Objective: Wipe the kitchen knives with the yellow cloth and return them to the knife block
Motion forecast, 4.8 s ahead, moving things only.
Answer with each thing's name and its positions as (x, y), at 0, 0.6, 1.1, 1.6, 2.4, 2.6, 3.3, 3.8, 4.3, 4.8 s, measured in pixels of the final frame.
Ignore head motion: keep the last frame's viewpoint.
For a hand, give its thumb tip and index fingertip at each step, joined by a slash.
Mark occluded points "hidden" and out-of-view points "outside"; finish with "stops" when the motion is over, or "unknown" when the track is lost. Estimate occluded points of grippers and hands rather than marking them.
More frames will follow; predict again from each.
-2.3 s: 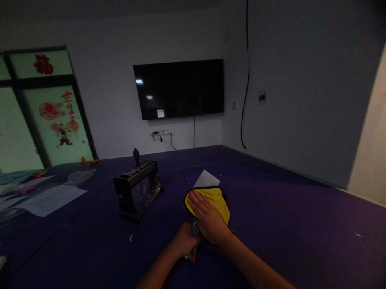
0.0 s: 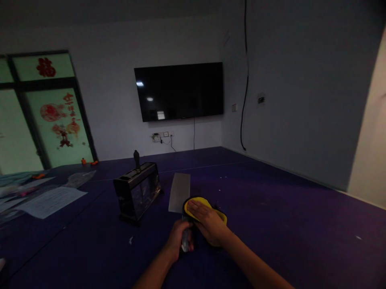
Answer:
steel cleaver with gray handle: (180, 201) (174, 197) (192, 198) (194, 199) (190, 203) (189, 203) (184, 202) stops
left hand: (191, 221)/(192, 230) (184, 212)/(182, 219) (187, 215)/(183, 216) (190, 217)/(184, 216) (193, 217)/(190, 230) (192, 217)/(190, 230) (188, 216)/(186, 229) (191, 217)/(188, 231) (191, 219)/(187, 230) (189, 216)/(185, 232)
right hand: (197, 223)/(185, 212) (210, 199)/(208, 208) (213, 198)/(212, 204) (203, 202)/(204, 201) (205, 201)/(204, 203) (209, 198)/(205, 196) (207, 220)/(189, 209) (205, 215)/(190, 202) (205, 216)/(189, 206) (203, 219)/(188, 209)

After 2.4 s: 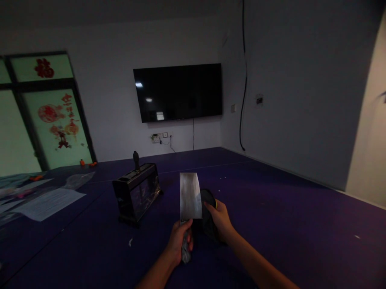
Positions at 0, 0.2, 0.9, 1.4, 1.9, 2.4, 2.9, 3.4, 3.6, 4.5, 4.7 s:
right hand: (205, 202)/(204, 204) (209, 199)/(205, 197) (207, 221)/(189, 210) (205, 216)/(190, 203) (205, 217)/(189, 207) (203, 219)/(188, 209) (207, 211)/(193, 199) (203, 219)/(188, 211) (205, 216)/(190, 207) (204, 216)/(191, 209) (206, 212)/(193, 202)

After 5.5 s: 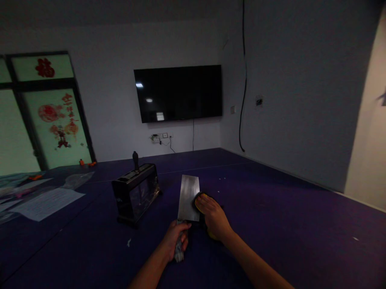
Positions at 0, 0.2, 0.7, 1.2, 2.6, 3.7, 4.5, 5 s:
yellow cloth with dark backing: (210, 214) (210, 213) (214, 208) (212, 212) (207, 221) (206, 221) (212, 214) (211, 216)
right hand: (207, 211)/(193, 203) (208, 211)/(194, 201) (215, 205)/(202, 193) (209, 211)/(197, 198) (197, 231)/(184, 219) (198, 229)/(185, 219) (203, 208)/(197, 195) (202, 214)/(193, 203)

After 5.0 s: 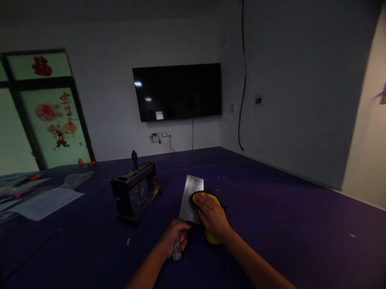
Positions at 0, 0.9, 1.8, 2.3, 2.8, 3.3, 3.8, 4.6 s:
steel cleaver with gray handle: (189, 207) (195, 212) (184, 203) (188, 207) (188, 205) (191, 209) (193, 212) (195, 213)
yellow cloth with dark backing: (210, 214) (216, 207) (203, 217) (205, 214) (203, 215) (208, 213) (211, 211) (213, 209)
right hand: (201, 213)/(192, 201) (207, 199)/(204, 187) (192, 229)/(180, 216) (193, 217)/(185, 203) (191, 227)/(180, 213) (196, 212)/(189, 199) (199, 208)/(193, 194) (201, 204)/(197, 192)

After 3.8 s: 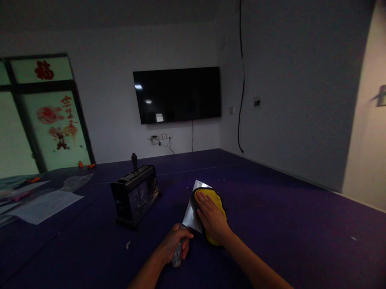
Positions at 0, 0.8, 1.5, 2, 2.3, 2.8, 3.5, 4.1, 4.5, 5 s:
steel cleaver with gray handle: (193, 214) (195, 216) (194, 216) (199, 218) (198, 218) (189, 213) (189, 208) (192, 210) (189, 209) (188, 208)
yellow cloth with dark backing: (211, 214) (213, 212) (213, 213) (218, 209) (217, 210) (206, 207) (201, 216) stops
left hand: (191, 235)/(188, 233) (192, 236)/(189, 236) (192, 237)/(190, 237) (197, 243)/(192, 242) (195, 243)/(191, 244) (190, 233)/(188, 235) (187, 231)/(186, 238) (189, 235)/(189, 233) (187, 232)/(187, 236) (186, 231)/(184, 239)
right hand: (199, 211)/(193, 197) (201, 207)/(196, 194) (199, 211)/(194, 196) (206, 202)/(203, 188) (205, 203)/(201, 190) (194, 218)/(185, 204) (188, 232)/(177, 218) (191, 222)/(182, 208) (190, 230)/(178, 215) (190, 234)/(176, 218)

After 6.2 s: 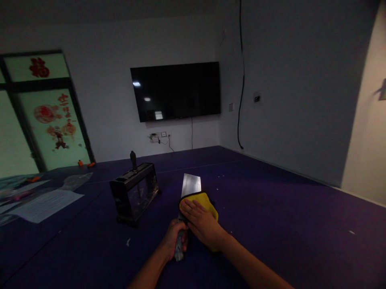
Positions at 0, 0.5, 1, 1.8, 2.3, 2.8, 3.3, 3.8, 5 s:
steel cleaver with gray handle: (188, 204) (186, 205) (190, 207) (192, 209) (192, 208) (193, 210) stops
yellow cloth with dark backing: (201, 215) (203, 215) (205, 214) (208, 210) (208, 210) (206, 211) (210, 208) stops
left hand: (186, 226)/(185, 233) (187, 225)/(186, 228) (188, 229)/(188, 228) (189, 231)/(188, 230) (189, 230)/(188, 229) (192, 235)/(191, 230) stops
right hand: (189, 224)/(178, 210) (193, 214)/(186, 199) (193, 214)/(186, 198) (199, 204)/(197, 191) (199, 205)/(196, 192) (195, 210)/(189, 194) (202, 201)/(200, 186) (207, 198)/(207, 185) (200, 206)/(195, 190)

